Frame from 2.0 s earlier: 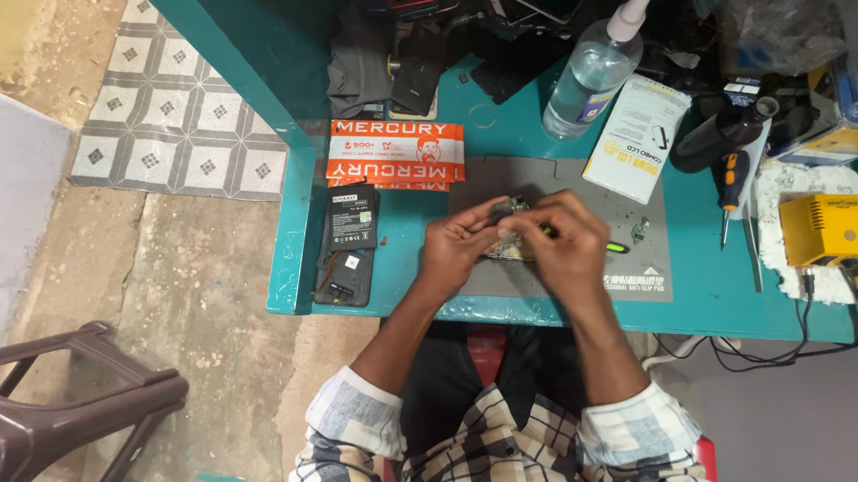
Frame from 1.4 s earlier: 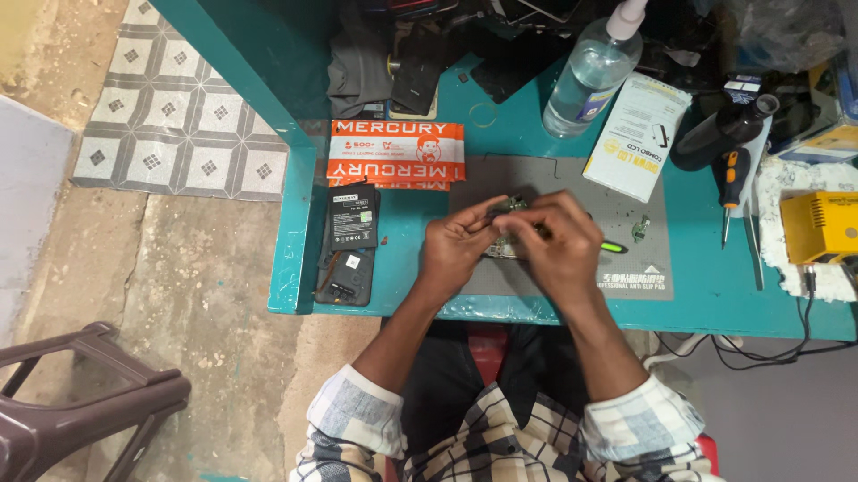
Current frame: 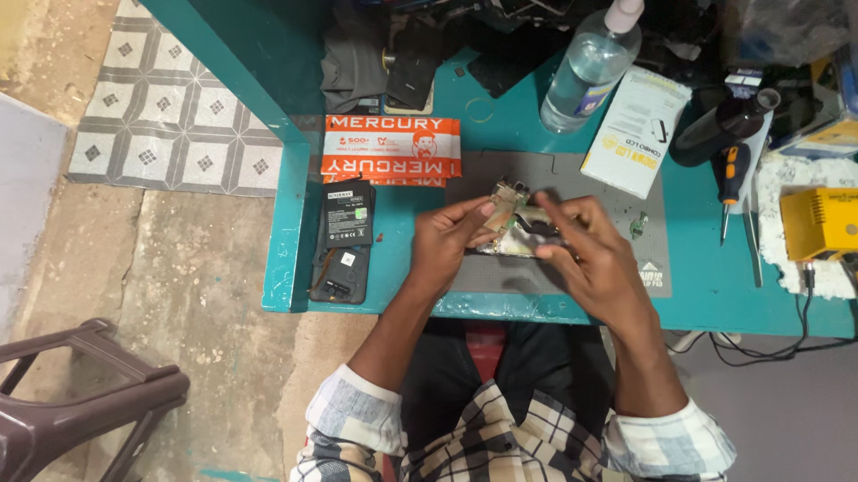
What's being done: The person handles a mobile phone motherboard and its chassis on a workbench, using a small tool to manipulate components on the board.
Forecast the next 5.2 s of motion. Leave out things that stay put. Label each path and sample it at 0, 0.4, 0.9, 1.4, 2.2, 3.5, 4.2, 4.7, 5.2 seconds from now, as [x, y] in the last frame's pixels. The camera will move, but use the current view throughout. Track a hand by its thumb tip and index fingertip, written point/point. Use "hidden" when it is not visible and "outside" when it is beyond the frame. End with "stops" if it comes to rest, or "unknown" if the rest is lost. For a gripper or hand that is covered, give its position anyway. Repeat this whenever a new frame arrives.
black and green toothbrush: [563, 233] [573, 223] [569, 205] [575, 198] [590, 160] [563, 222] [571, 225] [558, 226] [580, 213]
left hand: [487, 207]/[495, 198] [488, 211]/[499, 198] [489, 216]/[499, 199] [494, 220]/[498, 202] [500, 222]/[501, 203] [498, 220]/[501, 203] [489, 212]/[494, 196] [478, 205]/[488, 192] [478, 206]/[487, 192]
right hand: [534, 252]/[541, 200] [522, 212]/[526, 203] [523, 196]/[528, 188] [517, 199]/[519, 190] [523, 211]/[520, 205] [517, 212]/[520, 198] [527, 214]/[524, 204] [526, 220]/[523, 206] [545, 204]/[551, 180]

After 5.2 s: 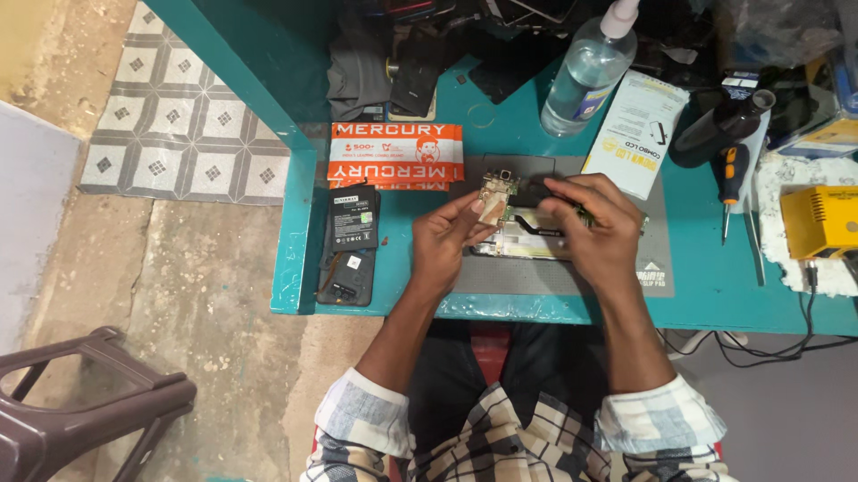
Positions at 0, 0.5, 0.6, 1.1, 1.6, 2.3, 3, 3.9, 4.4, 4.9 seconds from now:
phone motherboard: [495, 198] [516, 213] [540, 201] [530, 249] [497, 203] [489, 207] [484, 212] [484, 214] stops
black and green toothbrush: [579, 210] [577, 215] [583, 215] hidden hidden [573, 218] [574, 188] [567, 193] [580, 195] [575, 189]
left hand: [478, 206]/[488, 193] [482, 213]/[506, 212] [488, 215]/[506, 219] [483, 234]/[513, 225] [479, 206]/[477, 199] [485, 209]/[478, 201] [489, 215]/[483, 205] stops
right hand: [544, 202]/[550, 179] [560, 222]/[540, 198] [559, 210]/[556, 194] [559, 240]/[538, 232] [543, 224]/[558, 175] [520, 230]/[521, 209] [517, 219]/[505, 217] [512, 228]/[503, 228] [525, 230]/[523, 225] [530, 221]/[511, 217]

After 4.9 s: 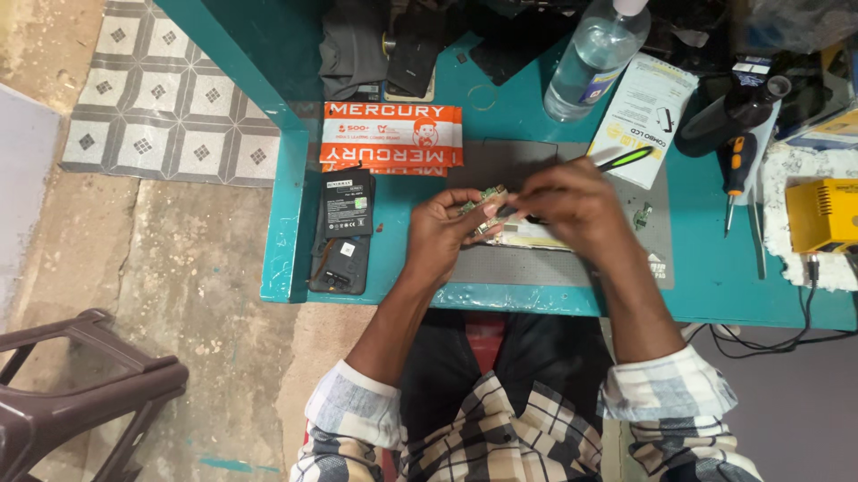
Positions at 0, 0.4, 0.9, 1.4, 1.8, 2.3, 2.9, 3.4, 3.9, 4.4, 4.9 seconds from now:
phone motherboard: [485, 208] [486, 207] [487, 204] [487, 207] [489, 208] [492, 208] [516, 210] [516, 209] [511, 211] stops
black and green toothbrush: [579, 178] [573, 186] [598, 201] [574, 193] [565, 195] [568, 198] [592, 214] [593, 217] [605, 217] [602, 222] [589, 224]
left hand: [489, 206]/[485, 197] [489, 204]/[484, 194] [486, 203]/[482, 194] [490, 206]/[485, 197] [490, 208]/[486, 198] [494, 208]/[490, 198] [520, 207]/[517, 198] [516, 207]/[513, 199] [512, 207]/[510, 200] [506, 197]/[503, 192] [511, 201]/[505, 192]
right hand: [532, 210]/[513, 205] [518, 228]/[508, 220] [539, 218]/[540, 195] [516, 210]/[537, 200] [506, 229]/[526, 215] [510, 236]/[531, 222] [535, 225]/[558, 215] [518, 227]/[544, 221] [538, 215]/[564, 215] [551, 217]/[571, 215] [523, 221]/[548, 217]

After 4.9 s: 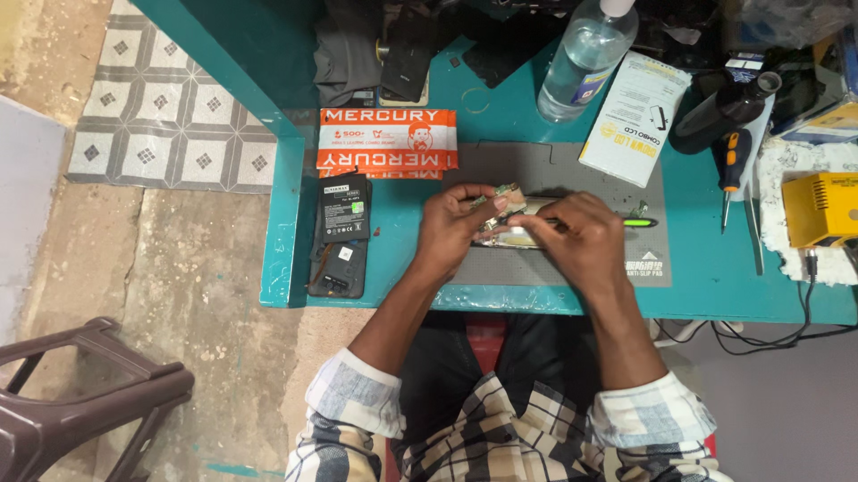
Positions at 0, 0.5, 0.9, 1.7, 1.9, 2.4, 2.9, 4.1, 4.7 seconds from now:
black and green toothbrush: [579, 224] [568, 228] [585, 222] [583, 218] [584, 218] [592, 207] [571, 217] [564, 224] [556, 227]
left hand: [502, 201]/[497, 192] [500, 201]/[497, 192] [498, 200]/[495, 192] [496, 198]/[494, 192] [497, 199]/[494, 191] [501, 205]/[498, 194] [497, 207]/[507, 189] [491, 201]/[498, 182] [484, 194]/[495, 183]
right hand: [513, 221]/[538, 217] [500, 234]/[527, 227] [528, 208]/[545, 211] [526, 220]/[552, 217] [530, 218]/[549, 216] [543, 198]/[549, 195] [528, 203]/[539, 202] [522, 209]/[524, 203] [514, 213]/[521, 211]

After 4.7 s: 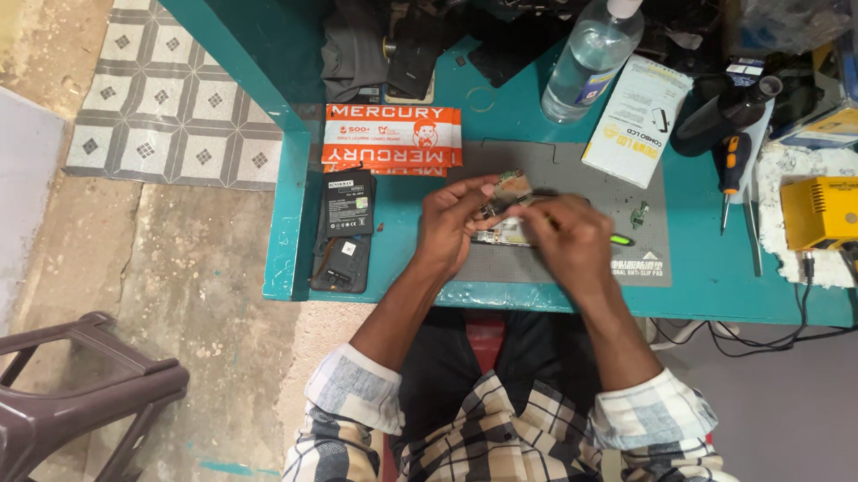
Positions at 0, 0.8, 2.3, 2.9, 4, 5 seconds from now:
phone motherboard: [504, 194] [500, 194] [498, 176] [501, 179] [501, 185] [506, 186]
black and green toothbrush: [560, 224] [586, 218] [597, 207] [596, 192] [609, 209] [580, 208]
left hand: [488, 191]/[499, 181] [487, 184]/[498, 179] [484, 179]/[491, 168] [489, 184]/[494, 175] [498, 194]/[506, 181] [502, 201]/[495, 162]
right hand: [518, 210]/[526, 208] [548, 202]/[556, 200] [554, 190]/[571, 192] [548, 171]/[569, 177] [574, 182]/[592, 187] [536, 200]/[548, 192]

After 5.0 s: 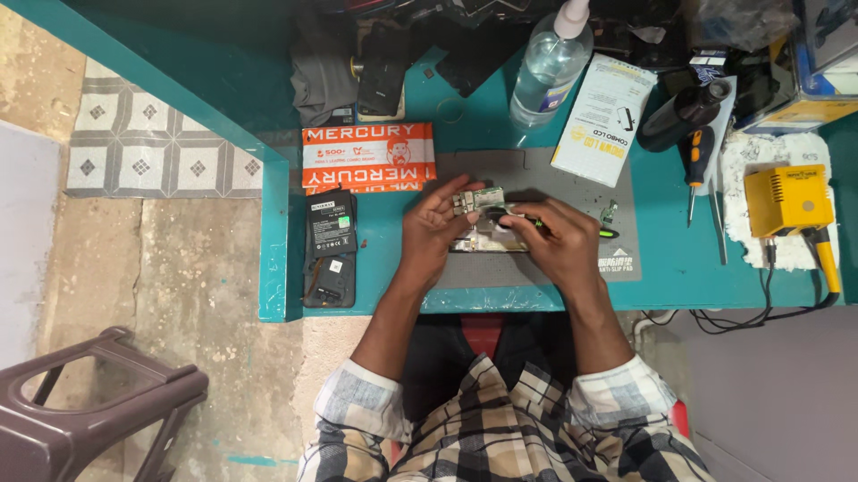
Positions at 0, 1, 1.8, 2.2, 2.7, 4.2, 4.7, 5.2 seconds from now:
phone motherboard: [479, 201] [485, 210] [486, 211] [489, 213] [489, 195] [490, 214] stops
black and green toothbrush: [547, 225] [549, 201] [562, 189] [558, 217] [554, 217] [558, 209] stops
left hand: [476, 217]/[467, 177] [477, 222]/[479, 190] [476, 223]/[472, 181] [481, 225]/[475, 177] [480, 204]/[487, 211] [486, 220]/[494, 209] [485, 219]/[493, 205] [480, 215]/[490, 202]
right hand: [506, 219]/[516, 210] [497, 198]/[511, 191] [512, 183]/[528, 175] [508, 220]/[513, 211] [502, 221]/[528, 186] [510, 207]/[530, 200] [513, 215]/[522, 210] [510, 211]/[523, 205]

